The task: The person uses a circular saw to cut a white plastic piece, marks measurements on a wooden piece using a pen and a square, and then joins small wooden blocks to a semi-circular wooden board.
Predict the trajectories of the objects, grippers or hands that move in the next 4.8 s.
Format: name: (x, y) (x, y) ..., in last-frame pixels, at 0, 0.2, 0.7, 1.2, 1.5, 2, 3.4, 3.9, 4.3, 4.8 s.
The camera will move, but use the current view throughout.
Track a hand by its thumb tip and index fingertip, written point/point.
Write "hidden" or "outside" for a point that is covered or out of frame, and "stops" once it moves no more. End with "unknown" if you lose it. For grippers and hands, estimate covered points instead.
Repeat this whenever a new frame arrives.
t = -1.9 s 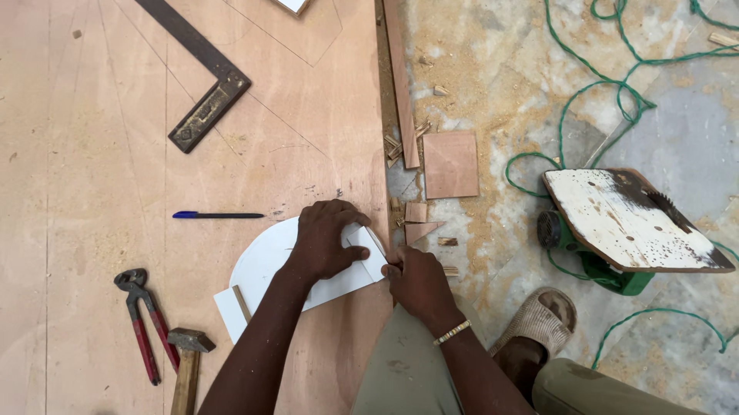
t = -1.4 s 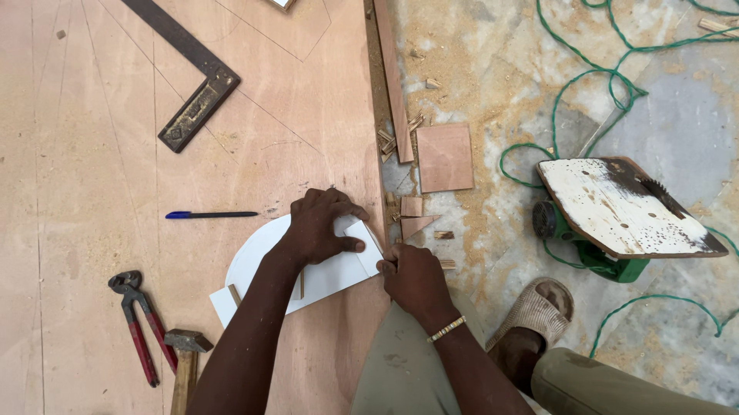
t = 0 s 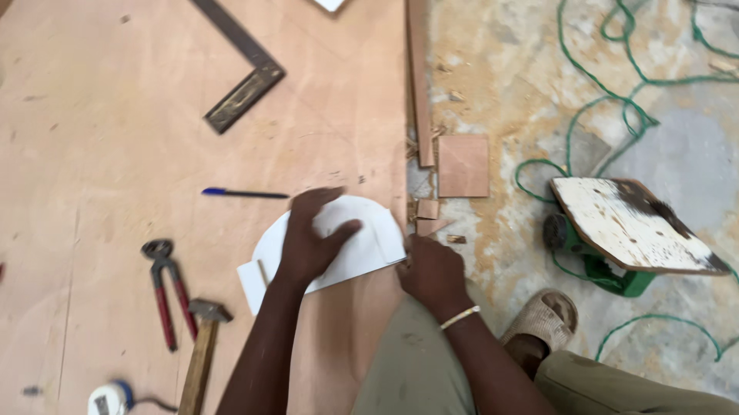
white semicircular wooden board: (333, 244) (327, 252) (309, 255) stops
small white wooden block: (390, 242) (392, 244) (372, 247) (375, 247) stops
white tape measure: (110, 399) (110, 399) (110, 399) (110, 399) (110, 399) (110, 399) (110, 399) (112, 396) (113, 393) (338, 343)
left hand: (361, 234)/(343, 198) (257, 293)/(230, 275) (256, 294)/(250, 285) (278, 286)/(252, 272) (278, 286)/(254, 277) (282, 283)/(257, 280) (253, 324)/(219, 309) (173, 322)/(130, 324) (152, 389)/(116, 365) (355, 341)/(338, 296)
right hand: (401, 265)/(411, 253) (392, 272)/(408, 241) (372, 273)/(384, 228) (370, 272)/(394, 222) (329, 291)/(298, 248) (349, 284)/(303, 257) (305, 351)/(285, 338) (328, 342)/(330, 327) (331, 328)/(330, 312) (361, 312)/(351, 308)

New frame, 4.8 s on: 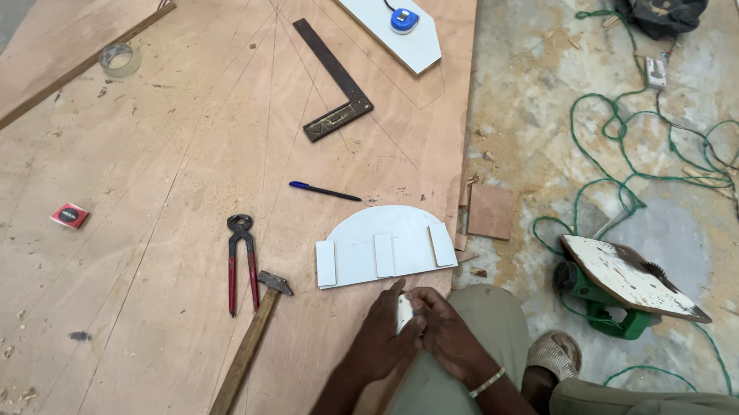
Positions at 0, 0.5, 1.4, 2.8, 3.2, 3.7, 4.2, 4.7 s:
white tape measure: (404, 314) (386, 325) (280, 287) (301, 316) (304, 317) (281, 291) (255, 277) (257, 275)
left hand: (417, 316)/(396, 282) (401, 339)/(394, 311) (303, 281)/(293, 284) (320, 305)/(315, 315) (324, 305)/(319, 317) (312, 283)/(302, 288) (294, 270)/(281, 277) (294, 268)/(284, 273)
right hand: (419, 296)/(407, 294) (400, 321)/(406, 324) (456, 250)/(465, 259) (428, 263)/(458, 238) (437, 266)/(459, 259) (423, 269)/(409, 260) (370, 259)/(371, 256) (370, 258)/(373, 254)

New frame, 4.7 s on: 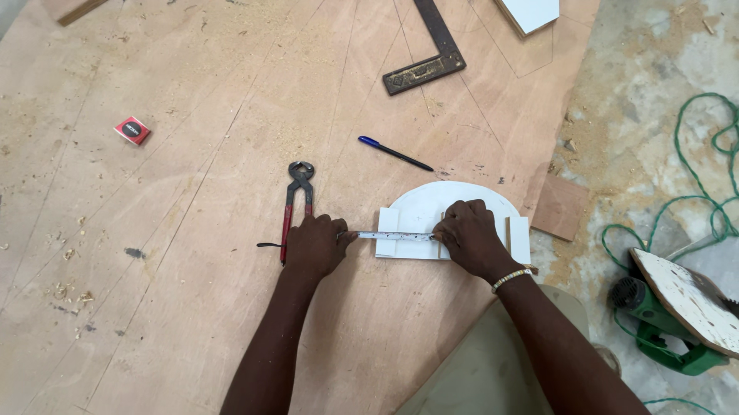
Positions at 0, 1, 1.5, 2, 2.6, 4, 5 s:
white semicircular wooden board: (450, 219) (450, 219) (450, 219) (450, 219) (450, 219) (447, 234) (567, 219)
small white wooden block: (387, 231) (387, 231) (387, 231) (387, 231) (387, 231) (387, 231) (409, 245)
small white wooden block: (447, 240) (452, 239) (456, 244) (456, 244) (456, 244) (456, 244) (426, 264)
small white wooden block: (518, 240) (518, 240) (518, 240) (518, 240) (528, 244) (527, 239) (645, 241)
white tape measure: (327, 237) (339, 241) (403, 248) (307, 286) (249, 272) stops
left hand: (356, 234)/(342, 236) (366, 237)/(352, 239) (424, 245)/(409, 244) (329, 288)/(305, 269) (370, 250)/(354, 249) (519, 252)/(503, 200) (460, 255)/(451, 205)
right hand: (437, 238)/(440, 234) (438, 261)/(469, 237) (500, 252)/(525, 232) (450, 289)/(450, 285) (525, 263)/(537, 253) (521, 257)/(527, 251) (621, 268)/(651, 248)

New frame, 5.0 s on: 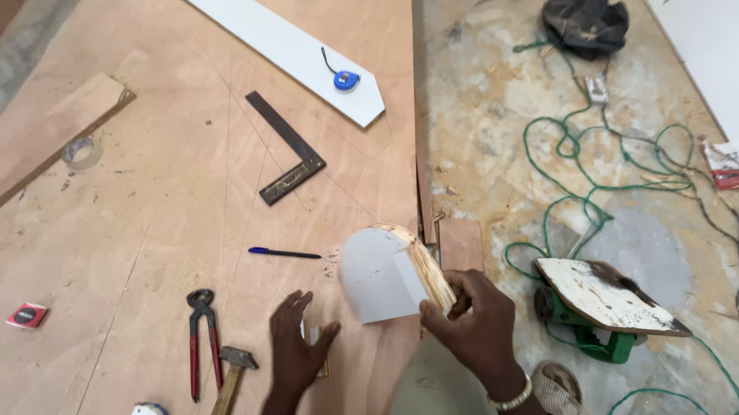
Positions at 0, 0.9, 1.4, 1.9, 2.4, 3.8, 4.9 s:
white semicircular wooden board: (387, 274) (388, 328) (395, 322) (431, 373) (444, 368) outside outside
small white wooden block: (416, 280) (391, 373) (398, 363) (444, 414) (461, 410) (486, 386) outside
left hand: (338, 332)/(313, 291) (406, 401)/(393, 368) (414, 389)/(398, 357) outside/(437, 404) outside/(448, 387) outside/(446, 367) outside/(431, 406)
right hand: (425, 305)/(442, 279) outside/(414, 393) outside/(432, 386) outside outside/(471, 404) outside/(516, 384) outside

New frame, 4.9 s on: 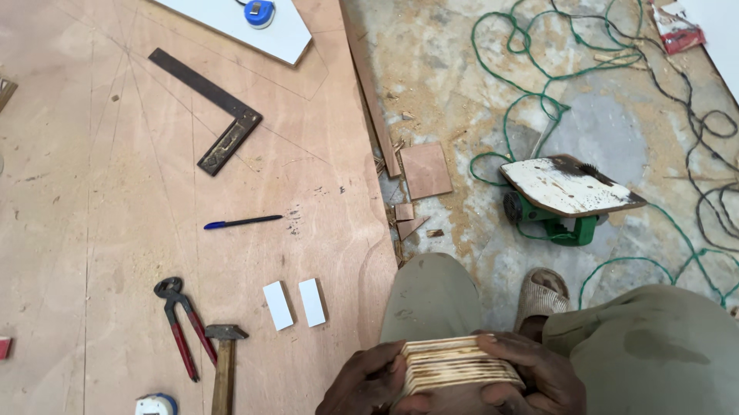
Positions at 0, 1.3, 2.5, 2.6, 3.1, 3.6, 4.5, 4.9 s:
white semicircular wooden board: (456, 378) (440, 334) (446, 347) (443, 343) (450, 340) (449, 343) (444, 337) (438, 342)
small white wooden block: (445, 347) (441, 281) (464, 338) (459, 332) (454, 326) (461, 329) (437, 315) (428, 321)
left hand: (406, 368)/(408, 341) (406, 302)/(401, 296) (401, 356)/(402, 331) (398, 353)/(404, 331) (398, 332)/(405, 322) (413, 347)/(413, 338) (392, 337)/(384, 308) (413, 376)/(396, 338)
right hand: (495, 392)/(493, 345) (476, 322)/(481, 294) (526, 354)/(498, 298) (528, 351)/(495, 295) (516, 349)/(485, 292) (521, 351)/(485, 299) (489, 341)/(468, 281) (480, 343)/(457, 290)

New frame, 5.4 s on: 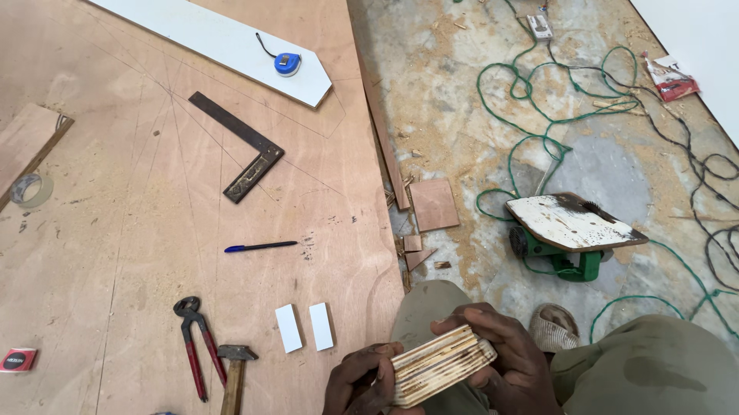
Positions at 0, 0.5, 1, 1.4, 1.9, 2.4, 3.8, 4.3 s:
white semicircular wooden board: (441, 369) (439, 378) (435, 383) (431, 390) (429, 392) (436, 391) (385, 313) (324, 252)
small white wooden block: (433, 346) (446, 361) (452, 370) (458, 372) (459, 380) (454, 389) (436, 318) (370, 275)
left hand: (410, 393)/(402, 365) (408, 378)/(396, 363) (418, 384)/(408, 375) (431, 399)/(417, 381) (428, 400)/(416, 386) (412, 405)/(407, 394) (395, 356)/(391, 348) (365, 313)/(364, 304)
right hand: (482, 368)/(468, 310) (492, 385)/(483, 341) (500, 390)/(491, 350) (509, 395)/(500, 350) (507, 405)/(499, 357) (506, 412)/(496, 343) (466, 331)/(458, 291) (390, 275)/(378, 256)

